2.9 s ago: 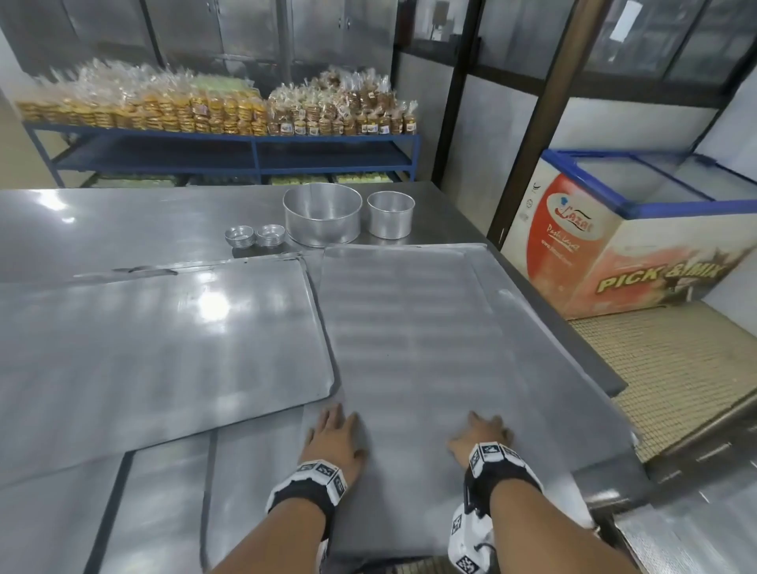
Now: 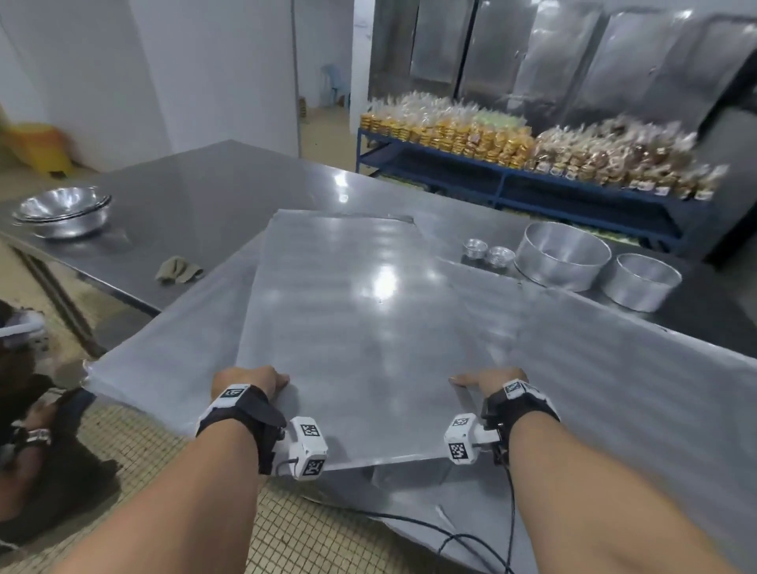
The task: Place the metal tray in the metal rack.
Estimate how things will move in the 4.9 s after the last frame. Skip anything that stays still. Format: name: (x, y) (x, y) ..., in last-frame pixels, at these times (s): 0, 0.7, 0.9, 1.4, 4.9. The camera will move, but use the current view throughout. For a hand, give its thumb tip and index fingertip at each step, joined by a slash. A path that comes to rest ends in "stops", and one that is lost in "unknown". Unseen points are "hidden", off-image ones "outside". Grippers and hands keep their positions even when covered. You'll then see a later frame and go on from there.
flat metal baking tray: (355, 325) (560, 433) (639, 507) (699, 544) outside
left hand: (285, 371)/(263, 383) (450, 437)/(414, 428) (494, 479)/(459, 468) (520, 499)/(491, 491) (457, 522)/(435, 495)
right hand: (451, 371)/(475, 377) (660, 573)/outside outside outside outside

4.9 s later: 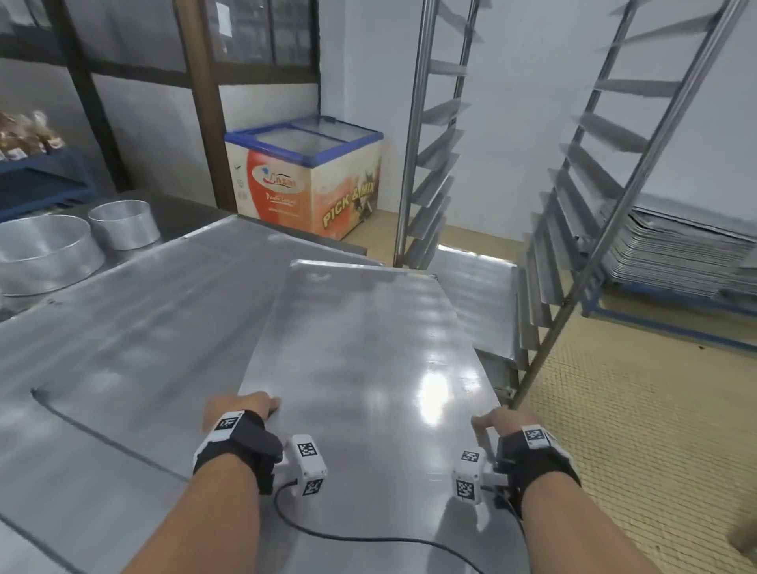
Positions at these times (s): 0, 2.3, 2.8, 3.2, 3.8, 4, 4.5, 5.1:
flat metal baking tray: (369, 391) (491, 271) (486, 253) (487, 256) (493, 254) (493, 254) (492, 247) (489, 225)
left hand: (278, 401)/(257, 412) (430, 284)/(411, 290) (431, 268)/(417, 274) (435, 267)/(413, 275) (461, 311)/(436, 287) (459, 334)/(444, 294) (439, 318)/(446, 283) (448, 287)/(452, 260)
right hand: (474, 416)/(490, 415) (543, 315)/(553, 319) (540, 298)/(555, 304) (539, 300)/(549, 307) (511, 324)/(532, 314) (499, 338)/(522, 317) (518, 339)/(522, 305) (522, 303)/(521, 276)

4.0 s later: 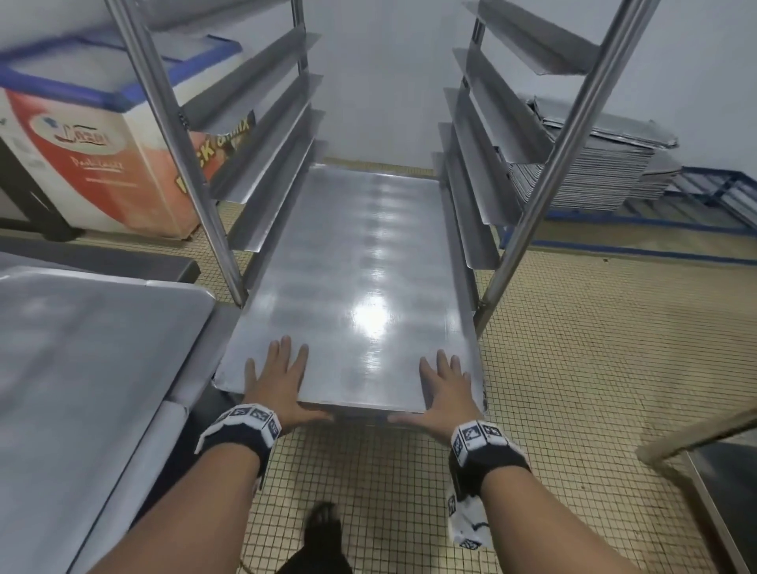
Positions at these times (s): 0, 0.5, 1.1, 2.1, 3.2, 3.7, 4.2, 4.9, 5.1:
flat metal baking tray: (364, 272) (365, 246) (360, 193) (376, 187) (285, 278) stops
flat metal baking tray: (71, 391) (71, 391) (71, 391) (71, 391) (71, 391) (12, 483) outside outside outside
left hand: (330, 414)/(303, 342) (305, 376)/(309, 315) (319, 309)/(321, 262) (319, 315)/(317, 271) outside outside outside outside outside
right hand: (390, 415)/(423, 355) (422, 385)/(422, 328) (424, 316)/(419, 272) (415, 308)/(416, 277) (115, 432)/(144, 414) (27, 491)/(127, 379) unknown

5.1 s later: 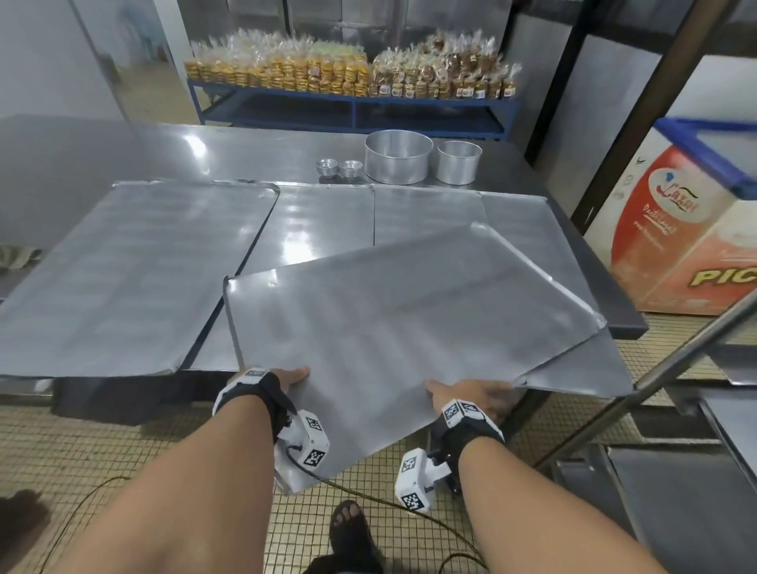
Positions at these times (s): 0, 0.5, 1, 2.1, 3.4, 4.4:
flat metal baking tray: (396, 331) (410, 354) (406, 336) (348, 347) (17, 344) (2, 234)
left hand: (320, 370)/(281, 391) (299, 366)/(257, 356) (346, 316)/(315, 300) (281, 355)/(242, 353) (52, 376)/(0, 399) (41, 303)/(5, 320)
right hand: (433, 384)/(515, 393) (443, 408)/(482, 427) (463, 408)/(481, 439) (436, 415)/(455, 435) (237, 365)/(261, 376) (192, 289)/(218, 299)

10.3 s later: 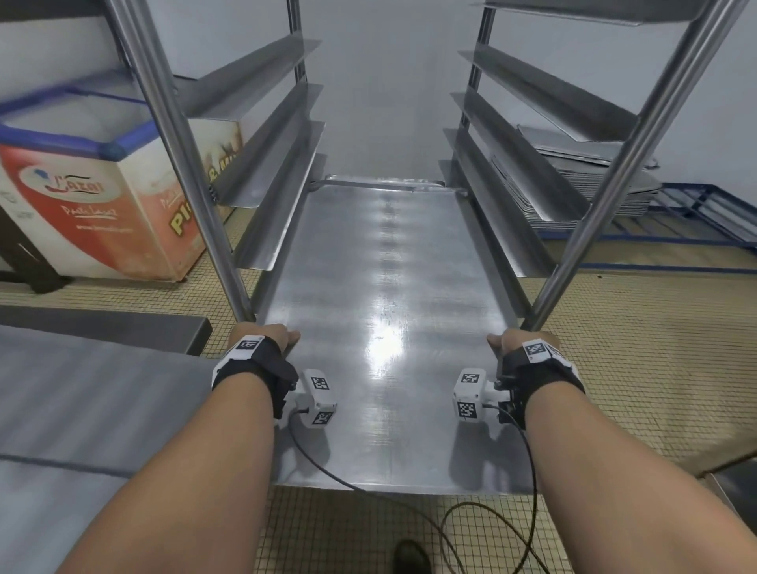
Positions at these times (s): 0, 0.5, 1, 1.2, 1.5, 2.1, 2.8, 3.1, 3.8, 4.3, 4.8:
flat metal baking tray: hidden (391, 293) (382, 314) (381, 314) (382, 316) (387, 273) (390, 220) (392, 215) (382, 233) (382, 233) hidden

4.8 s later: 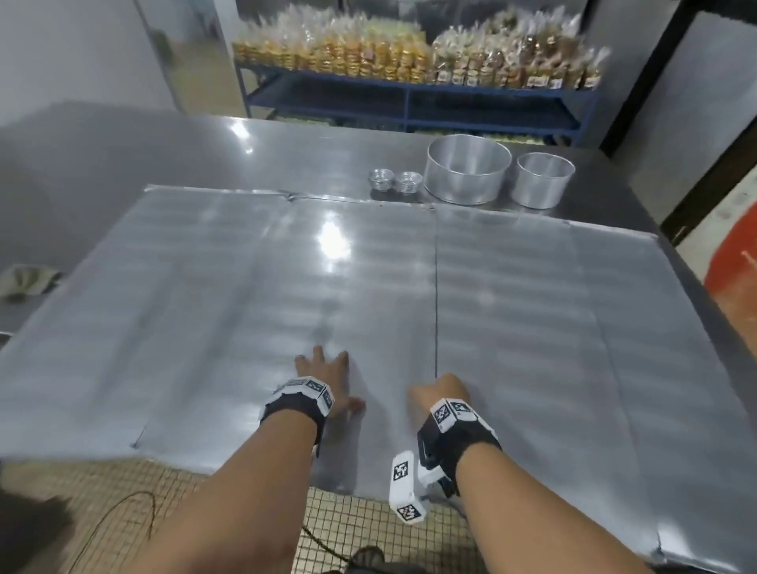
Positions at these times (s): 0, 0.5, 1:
flat metal baking tray: (331, 325) (364, 339) (450, 369)
left hand: (368, 399)/(341, 358) (348, 393)/(310, 372) (381, 418)/(304, 405)
right hand: (411, 398)/(424, 399) (462, 399)/(474, 398) (560, 455)/(573, 456)

